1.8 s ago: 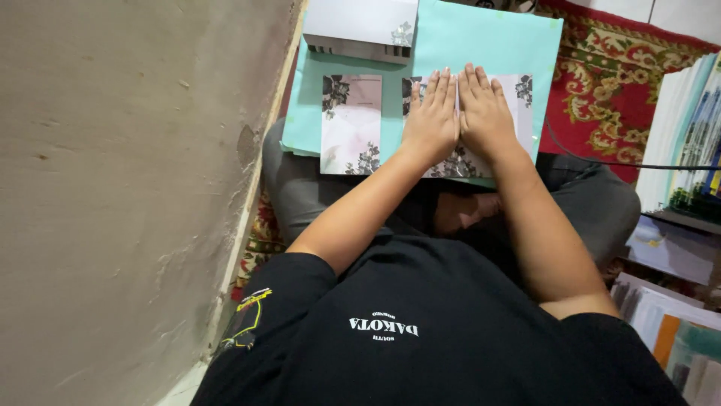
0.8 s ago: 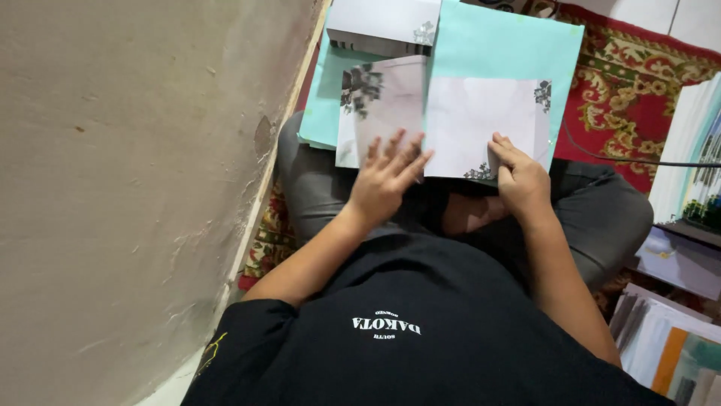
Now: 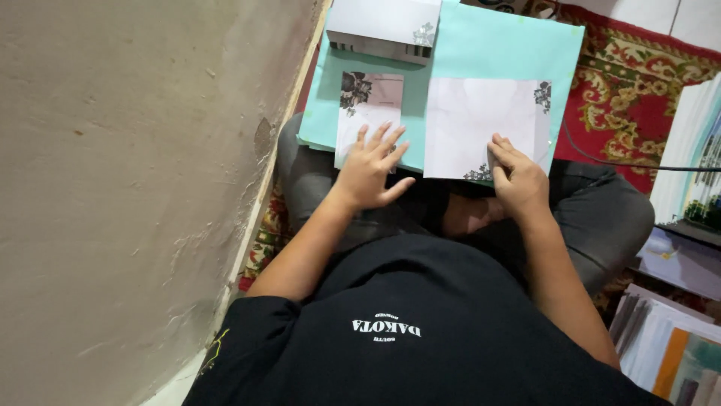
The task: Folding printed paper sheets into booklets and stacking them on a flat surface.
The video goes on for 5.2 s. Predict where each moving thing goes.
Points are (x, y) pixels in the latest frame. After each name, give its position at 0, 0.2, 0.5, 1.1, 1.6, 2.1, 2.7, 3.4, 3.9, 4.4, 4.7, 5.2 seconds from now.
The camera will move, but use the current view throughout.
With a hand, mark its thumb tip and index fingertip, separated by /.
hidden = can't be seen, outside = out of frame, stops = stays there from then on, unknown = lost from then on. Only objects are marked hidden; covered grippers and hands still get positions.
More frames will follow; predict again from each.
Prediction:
pink floral printed sheet: (487, 129) (487, 129) (487, 129) (515, 108) (451, 107) (449, 114) (447, 121) (453, 126) (455, 124) (448, 127) stops
left hand: (414, 179)/(408, 145) (475, 157)/(489, 132) (483, 147)/(494, 115) (480, 144)/(485, 111) (428, 103)/(436, 79) (473, 121)/(476, 85) (474, 124)/(475, 85) (482, 112)/(484, 76) (474, 103)/(475, 69) (470, 104)/(465, 74) stops
right hand: (499, 166)/(488, 143) (495, 166)/(486, 142) (491, 168)/(487, 144) (521, 152)/(545, 124) (474, 165)/(477, 133) (481, 168)/(476, 130) (480, 172)/(475, 135) (483, 171)/(485, 130) (481, 175)/(486, 137) (478, 129)/(475, 94) (484, 174)/(477, 140) (477, 145)/(473, 111)

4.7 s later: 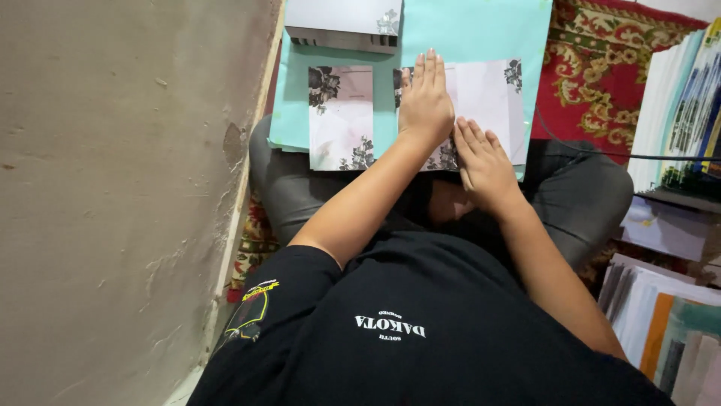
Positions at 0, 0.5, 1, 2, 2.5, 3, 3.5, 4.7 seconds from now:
pink floral printed sheet: (425, 117) (423, 117) (426, 118) (341, 105) (337, 117) stops
pink floral printed sheet: (490, 107) (490, 107) (490, 107) (490, 107) (490, 107) (464, 113) (438, 112) (420, 117)
left hand: (439, 95)/(439, 57) (442, 93)/(437, 58) (443, 96)/(440, 59) (370, 140)/(387, 120) (452, 129)/(460, 102) (460, 134)/(459, 98) (424, 105)/(442, 79) (443, 103)/(445, 66)
right hand: (465, 161)/(455, 127) (456, 132)/(449, 97) (456, 102)/(453, 64) (466, 117)/(465, 90) (465, 119)/(471, 102) (509, 117)/(525, 104) (454, 132)/(448, 120) (462, 165)/(451, 128)

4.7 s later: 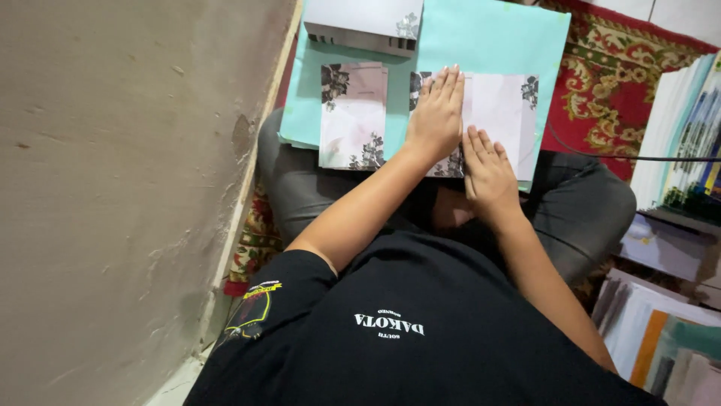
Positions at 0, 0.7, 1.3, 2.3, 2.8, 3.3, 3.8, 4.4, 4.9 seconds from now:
pink floral printed sheet: (436, 123) (436, 125) (436, 126) (433, 123) (435, 131) (359, 113) (350, 115) stops
pink floral printed sheet: (501, 118) (501, 118) (501, 118) (501, 118) (501, 118) (501, 118) (501, 118) (501, 118) (475, 120)
left hand: (457, 110)/(462, 74) (457, 97)/(471, 68) (457, 102)/(460, 68) (462, 101)/(460, 71) (444, 182)/(470, 154) (377, 149)/(397, 134) (460, 137)/(475, 109) (471, 136)/(470, 99) (462, 137)/(469, 100)
right hand: (472, 173)/(464, 135) (469, 176)/(469, 138) (468, 163)/(469, 126) (469, 142)/(465, 103) (491, 98)/(485, 72) (488, 104)/(479, 88) (483, 103)/(479, 105) (507, 127)/(537, 102) (528, 124)/(492, 106)

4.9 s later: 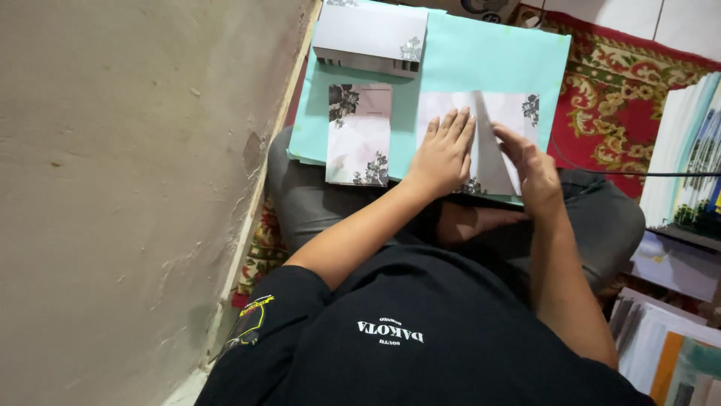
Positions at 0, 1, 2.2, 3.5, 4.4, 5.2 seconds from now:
pink floral printed sheet: (475, 142) (442, 141) (440, 143) (442, 141) (438, 142) (422, 168)
left hand: (468, 155)/(474, 119) (464, 134)/(472, 102) (463, 117)/(478, 89) (463, 118)/(465, 88) (464, 120)/(469, 93) (439, 245)/(466, 183)
right hand: (531, 143)/(496, 126) (473, 174)/(465, 139) (471, 178)/(474, 140) (470, 165)/(473, 130) (466, 126)/(472, 97) (480, 172)/(481, 136)

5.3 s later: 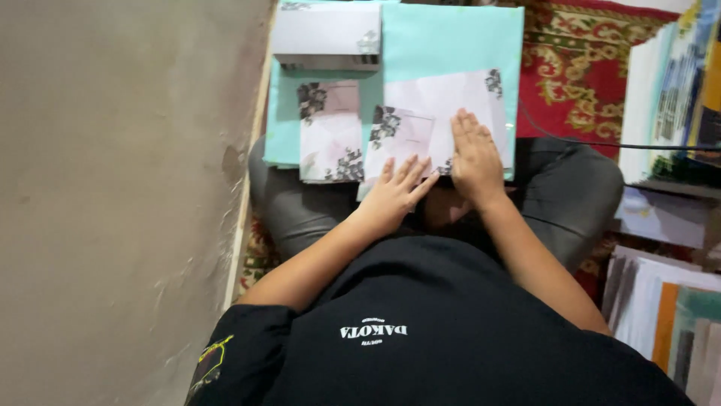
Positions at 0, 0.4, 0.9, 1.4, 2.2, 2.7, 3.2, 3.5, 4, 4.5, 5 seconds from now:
pink floral printed sheet: (395, 157) (330, 129) stops
pink floral printed sheet: (445, 122) (445, 122) (445, 122) (465, 118) (412, 125) (405, 128) (408, 130) stops
left hand: (409, 210)/(438, 174) (359, 166)/(371, 147) (434, 147)/(438, 117) (445, 149)/(443, 111) (389, 113)/(377, 77) (435, 109)/(433, 79) (433, 112)/(428, 80) (434, 113)/(428, 81) (433, 112)/(428, 78) (440, 99)/(437, 72) (439, 107)/(440, 75)
right hand: (456, 152)/(453, 117) (458, 149)/(455, 119) (456, 147)/(458, 119) (475, 142)/(507, 118) (442, 161)/(436, 135) (450, 165)/(435, 127) (442, 132)/(435, 102) (446, 150)/(435, 117) (449, 161)/(439, 122) (445, 156)/(443, 119) (444, 146)/(443, 110)

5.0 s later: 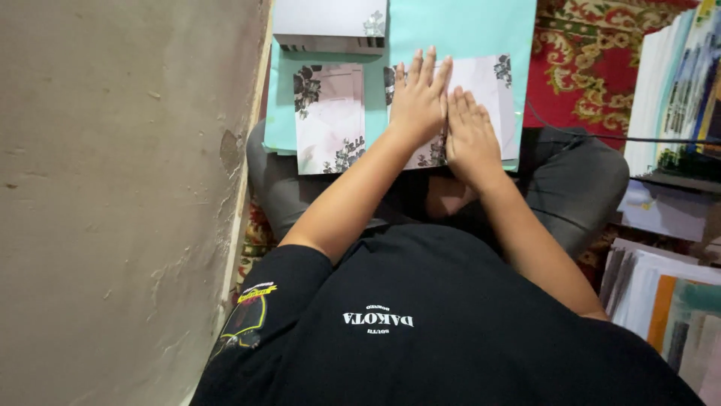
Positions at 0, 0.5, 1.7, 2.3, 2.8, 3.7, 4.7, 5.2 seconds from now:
pink floral printed sheet: (417, 116) (416, 115) (413, 137) (332, 116) stops
pink floral printed sheet: (489, 101) (489, 101) (489, 101) (489, 101) (489, 101) (438, 112) (400, 115) (406, 116)
left hand: (447, 91)/(449, 57) (444, 94)/(442, 60) (418, 188)/(447, 157) (392, 173)/(386, 132) (454, 120)/(453, 84) (448, 119)/(448, 86) (440, 98)/(443, 65) (437, 99)/(437, 63)
right hand: (451, 132)/(451, 94) (443, 108)/(448, 73) (467, 122)/(457, 90) (467, 125)/(459, 93) (464, 121)/(465, 98) (499, 100)/(457, 94) (451, 117)/(447, 76) (453, 132)/(442, 97)

